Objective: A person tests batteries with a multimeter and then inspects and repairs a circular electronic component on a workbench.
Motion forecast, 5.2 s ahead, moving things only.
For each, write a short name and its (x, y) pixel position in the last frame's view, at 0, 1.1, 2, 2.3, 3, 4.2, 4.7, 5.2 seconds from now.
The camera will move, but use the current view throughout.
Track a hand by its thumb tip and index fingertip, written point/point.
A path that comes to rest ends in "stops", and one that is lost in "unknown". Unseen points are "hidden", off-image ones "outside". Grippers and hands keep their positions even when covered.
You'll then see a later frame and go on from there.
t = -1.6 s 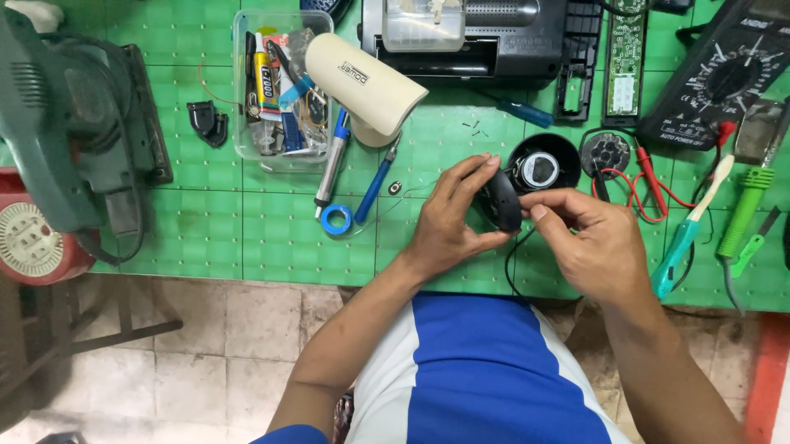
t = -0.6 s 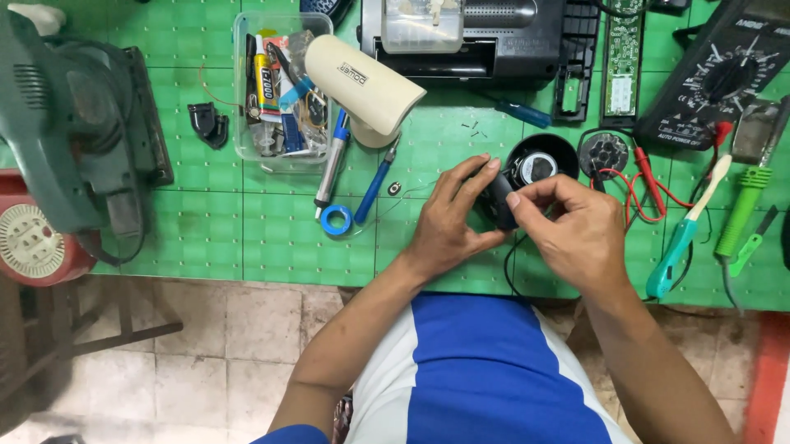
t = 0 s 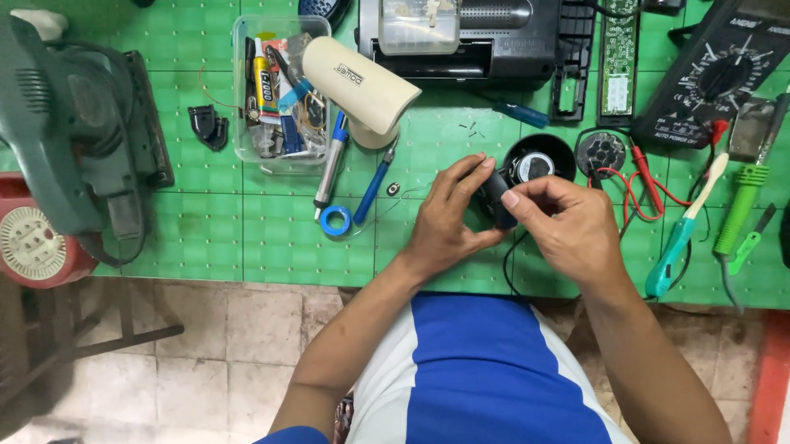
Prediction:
black round speaker base with blue battery: (496, 200) (490, 197) (478, 178) (480, 175) (468, 170) stops
gray cylindrical speaker housing: (538, 165) (538, 165) (549, 171) (562, 174) (570, 190) (563, 193) stops
left hand: (510, 220)/(493, 161) (510, 227)/(482, 162) (504, 221)/(467, 139) (489, 213)/(471, 135) (452, 198)/(467, 134) (445, 191)/(470, 137) (449, 196)/(471, 137) (449, 196)/(470, 135)
right hand: (513, 197)/(511, 198) (605, 191)/(607, 146) (529, 212)/(564, 128) (541, 218)/(575, 138) (537, 234)/(589, 152) (531, 234)/(584, 156) stops

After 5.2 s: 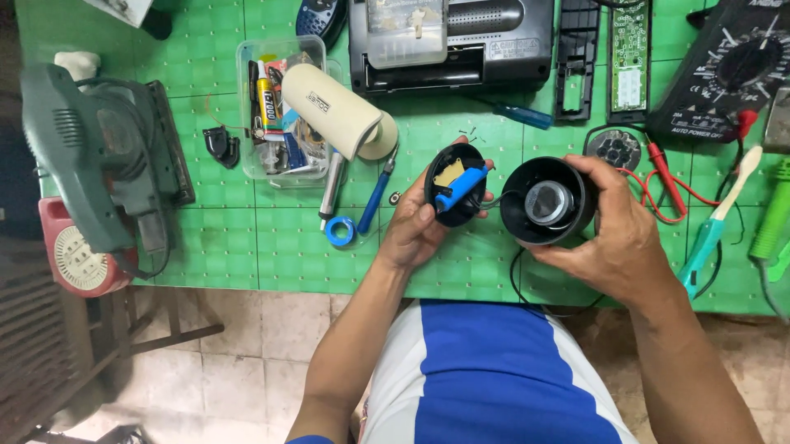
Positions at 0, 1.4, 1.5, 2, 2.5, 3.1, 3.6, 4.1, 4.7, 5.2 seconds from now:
black round speaker base with blue battery: (456, 185) (468, 185) (477, 190) (469, 198) (484, 204) (489, 202) (463, 175) (468, 182) (481, 208) (484, 206)
gray cylindrical speaker housing: (547, 201) (528, 192) (531, 192) (538, 186) (550, 187) (556, 188) (540, 195) (545, 192) (568, 194) (570, 195)
left hand: (432, 210)/(461, 144) (462, 217)/(465, 146) (494, 230)/(466, 144) (498, 242)/(433, 144) (524, 242)/(436, 161) (531, 240)/(440, 156) (438, 185)/(458, 141) (437, 184)/(467, 136) (468, 222)/(482, 164) (469, 215)/(483, 162)
right hand: (526, 241)/(575, 161) (511, 241)/(533, 150) (517, 241)/(536, 145) (535, 239)/(538, 149) (542, 238)/(542, 152) (542, 240)/(540, 152) (541, 245)/(550, 153) (564, 232)/(555, 146) (610, 217)/(561, 137) (613, 222)/(569, 137)

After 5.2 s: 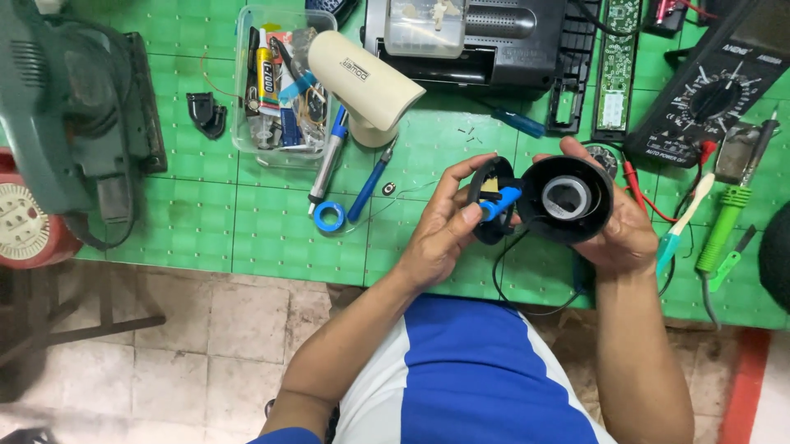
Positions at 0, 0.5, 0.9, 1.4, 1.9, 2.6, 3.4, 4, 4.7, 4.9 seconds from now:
gray cylindrical speaker housing: (565, 199) (561, 198) (564, 200) (571, 199) (571, 200) (562, 214) (568, 204) (573, 199) (567, 204) (563, 204)
left hand: (481, 206)/(491, 158) (482, 207)/(490, 155) (484, 199)/(489, 153) (472, 187)/(489, 160) (473, 181)/(495, 171) (465, 172)/(502, 182) (480, 188)/(491, 160) (504, 234)/(488, 171) (496, 218)/(493, 167) (489, 202)/(494, 163)
right hand: (606, 225)/(566, 146) (599, 229)/(569, 147) (608, 205)/(580, 158) (617, 215)/(566, 152) (610, 227)/(570, 151) (571, 260)/(580, 160) (578, 219)/(579, 159) (636, 189)/(568, 159) (627, 181)/(569, 172) (616, 171)/(562, 192)

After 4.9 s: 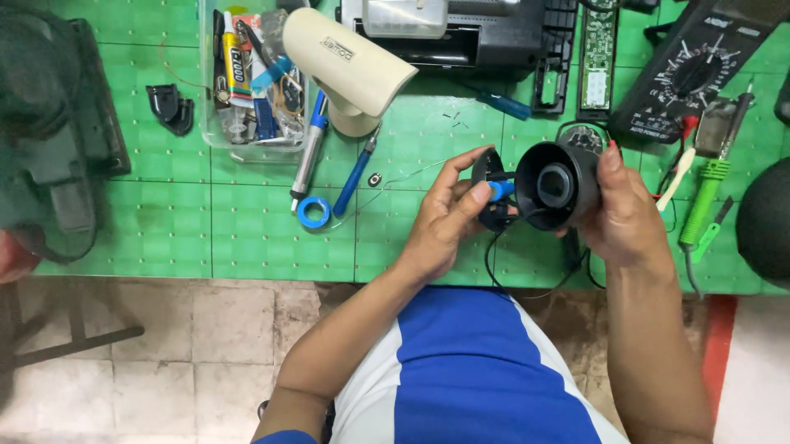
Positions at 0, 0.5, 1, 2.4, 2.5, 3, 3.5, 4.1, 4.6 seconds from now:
gray cylindrical speaker housing: (557, 186) (557, 187) (557, 188) (553, 189) (551, 189) (544, 185) (530, 189) (533, 191) (534, 196)
left hand: (486, 187)/(487, 148) (491, 189)/(489, 150) (509, 203)/(499, 158) (506, 193)/(498, 161) (505, 193)/(497, 162) (494, 176)/(490, 161) (496, 180)/(491, 163) (513, 214)/(495, 153) (515, 228)/(497, 153)
right hand: (610, 150)/(554, 174) (613, 156)/(559, 168) (612, 159)/(544, 144) (597, 170)/(544, 146) (594, 171)/(541, 146) (563, 171)/(543, 148) (532, 183)/(535, 154) (527, 227)/(536, 154) (525, 237)/(537, 161)

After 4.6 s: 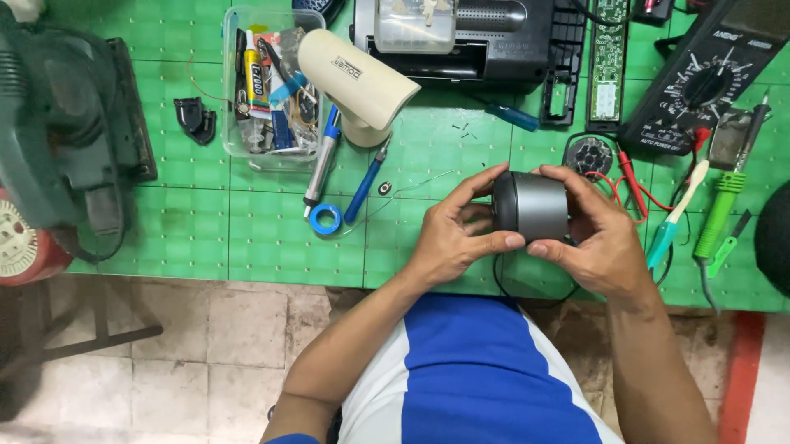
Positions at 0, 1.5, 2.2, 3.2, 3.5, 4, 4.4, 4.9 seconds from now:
black round speaker base with blue battery: (505, 207) (504, 183) (513, 180) (521, 193) (519, 192) (519, 195) (517, 197) (522, 201)
gray cylindrical speaker housing: (539, 207) (536, 185) (544, 185) (549, 199) (549, 198) (552, 199) (551, 200) (558, 206)
left hand: (519, 239)/(503, 165) (518, 179)/(503, 148) (529, 212)/(512, 135) (528, 240)/(524, 147) (525, 240)/(520, 146) (526, 241)/(520, 148) (527, 243)/(520, 149) (530, 256)/(522, 142)
right hand: (530, 247)/(542, 173) (533, 205)/(547, 146) (533, 224)/(556, 146) (535, 246)/(565, 166) (536, 245)/(568, 164) (535, 244)/(572, 163) (536, 245)/(569, 165) (529, 256)/(567, 166)

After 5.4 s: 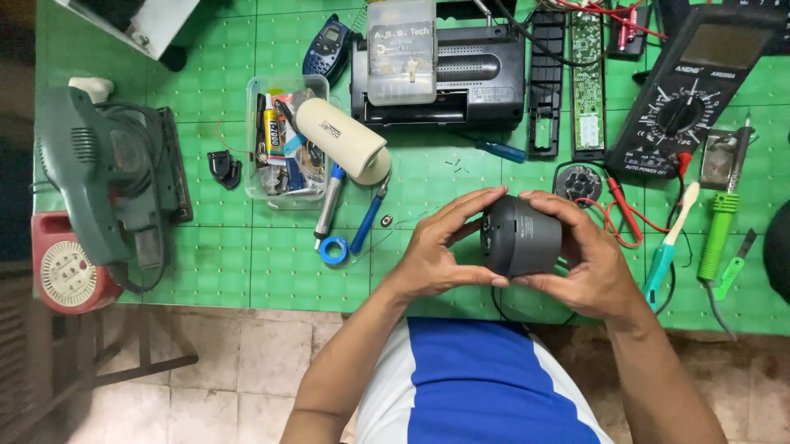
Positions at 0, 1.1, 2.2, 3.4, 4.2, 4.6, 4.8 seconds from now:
black round speaker base with blue battery: (497, 236) (493, 234) (496, 242) (503, 204) (522, 214) stops
gray cylindrical speaker housing: (535, 238) (531, 242) (534, 244) (539, 207) (556, 214) stops
left hand: (507, 285)/(499, 193) (500, 283)/(498, 191) (504, 291)/(499, 199) (495, 227)/(492, 185) (532, 259)/(485, 181) (544, 264)/(494, 183) (541, 265)/(492, 182)
right hand: (514, 281)/(538, 205) (513, 285)/(541, 207) (512, 285)/(537, 213) (543, 200)/(526, 197) (573, 205)/(529, 192) (559, 196)/(515, 188) (560, 194)/(519, 189)

